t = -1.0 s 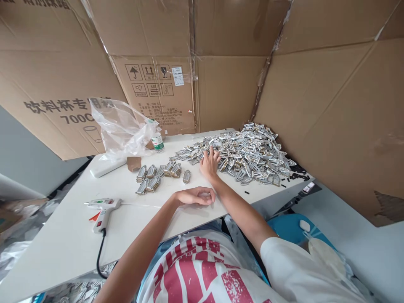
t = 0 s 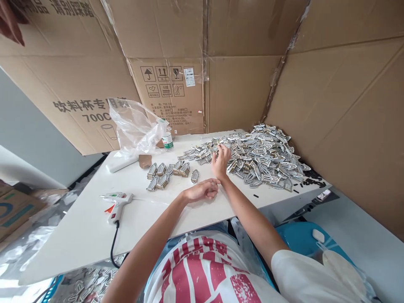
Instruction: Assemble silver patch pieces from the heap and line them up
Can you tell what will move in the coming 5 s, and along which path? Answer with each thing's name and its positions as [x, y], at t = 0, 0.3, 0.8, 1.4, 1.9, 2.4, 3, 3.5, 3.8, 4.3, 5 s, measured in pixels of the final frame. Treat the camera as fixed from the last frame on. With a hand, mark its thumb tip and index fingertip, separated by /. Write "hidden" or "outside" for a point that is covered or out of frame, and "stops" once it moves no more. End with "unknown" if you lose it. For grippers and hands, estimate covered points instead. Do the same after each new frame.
silver patch pieces: [218, 151] [223, 154] [211, 158] [209, 163] [208, 165] [204, 163] [203, 168] stops
left hand: [218, 186]/[220, 186] [216, 180]/[221, 179] [211, 172]/[210, 177] [210, 170]/[204, 178] [206, 170]/[204, 173] [201, 170]/[201, 171] [200, 169]/[200, 171] [202, 171]/[201, 174] [203, 172]/[200, 175] [206, 171]/[197, 172] [202, 166]/[197, 175]
right hand: [215, 153]/[216, 144] [221, 153]/[221, 145] [212, 157]/[215, 154] [209, 154]/[209, 160] [208, 153]/[207, 160] [207, 161]/[200, 158] [205, 156]/[196, 163] [206, 157]/[198, 169] [206, 157]/[200, 170] [209, 155]/[202, 168] [201, 164]/[200, 164]

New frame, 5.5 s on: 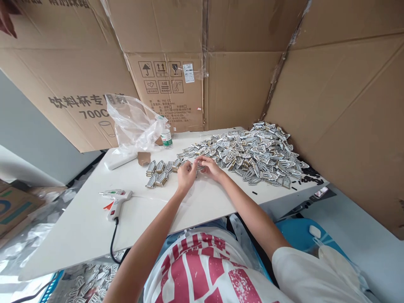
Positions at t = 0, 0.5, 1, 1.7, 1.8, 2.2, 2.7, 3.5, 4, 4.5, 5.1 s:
left hand: [196, 161]/[189, 172] [194, 164]/[192, 169] [194, 163]/[192, 169] [197, 169]/[192, 169] [198, 172]/[191, 169] [196, 175]/[190, 174] [197, 170]/[191, 168] [197, 167]/[190, 165] [196, 167]/[190, 164] [198, 169]/[193, 164] [197, 169]/[194, 165]
right hand: [199, 163]/[197, 161] [197, 165]/[196, 162] [196, 164]/[196, 163] [208, 157]/[210, 156] [208, 157]/[210, 154] [206, 159]/[206, 155] [209, 158]/[210, 152] [201, 161]/[204, 156] [198, 165]/[198, 160] [199, 162]/[196, 161] [196, 165]/[195, 163]

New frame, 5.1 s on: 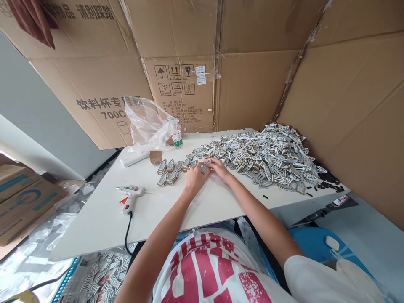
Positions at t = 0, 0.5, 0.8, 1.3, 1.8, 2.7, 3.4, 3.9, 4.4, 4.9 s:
left hand: [207, 169]/[203, 164] [207, 166]/[204, 165] [209, 166]/[206, 171] [205, 160]/[202, 167] [205, 162]/[200, 169] [211, 170]/[202, 167] [205, 174]/[199, 172] [205, 166]/[201, 162] [206, 166]/[208, 154] [210, 164]/[211, 167]
right hand: [206, 164]/[204, 162] [207, 163]/[206, 161] [209, 161]/[208, 157] [207, 161]/[205, 162] [207, 163]/[208, 165] [205, 162]/[208, 163] [205, 165]/[206, 166] [219, 162]/[220, 159] [222, 163]/[224, 158] [219, 153]/[219, 158]

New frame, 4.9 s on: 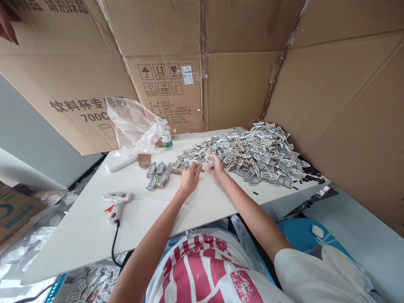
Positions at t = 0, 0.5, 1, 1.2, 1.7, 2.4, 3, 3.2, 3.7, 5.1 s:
silver patch pieces: [211, 161] [207, 163] [204, 164] [203, 165] [202, 168] [201, 168] [193, 166] [196, 166] [195, 170] [193, 170]
left hand: [201, 166]/[201, 169] [203, 167]/[198, 172] [203, 168]/[198, 173] [201, 166]/[197, 172] [200, 167]/[196, 172] [202, 165]/[193, 169] [187, 157]/[186, 166] [176, 157]/[183, 165] [183, 159]/[186, 169] [195, 172]/[189, 170]
right hand: [209, 154]/[210, 159] [205, 157]/[204, 159] [201, 160]/[201, 159] [200, 161]/[200, 161] [200, 159]/[198, 165] [199, 162]/[201, 164] [196, 168]/[196, 165] [196, 167]/[196, 161] [196, 165]/[199, 164] [203, 159]/[205, 162]

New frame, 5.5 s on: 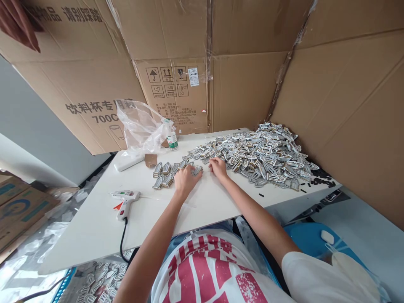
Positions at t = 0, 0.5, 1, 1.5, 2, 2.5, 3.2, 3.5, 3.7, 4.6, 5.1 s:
silver patch pieces: hidden hidden hidden hidden [228, 155] [216, 160] [207, 167] stops
left hand: [200, 172]/[193, 170] [201, 171]/[193, 170] [192, 169]/[194, 165] [193, 165]/[196, 161] [200, 167]/[200, 168] [196, 166]/[197, 176] [203, 167]/[199, 173] [202, 166]/[197, 173] [205, 168]/[200, 173] [206, 169]/[202, 172] [201, 166]/[202, 167]
right hand: [209, 160]/[210, 162] [211, 160]/[216, 158] [226, 157]/[228, 151] [233, 159]/[233, 152] [229, 154]/[225, 152] [210, 157]/[213, 158] [205, 162]/[209, 159] stops

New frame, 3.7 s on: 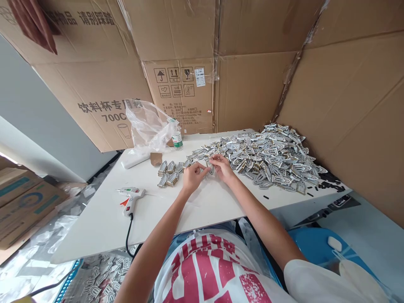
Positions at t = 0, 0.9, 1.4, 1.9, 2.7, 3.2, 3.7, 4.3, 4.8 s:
silver patch pieces: [211, 168] [211, 169] [211, 168] [212, 169] [211, 169] [211, 170] [210, 171] [211, 170] [203, 170]
left hand: [210, 168]/[204, 172] [211, 168]/[207, 171] [206, 165]/[206, 167] [207, 166]/[207, 166] [206, 166]/[207, 168] [208, 167]/[209, 167] [209, 168]/[209, 166] [210, 167]/[206, 169] [203, 163]/[201, 164]

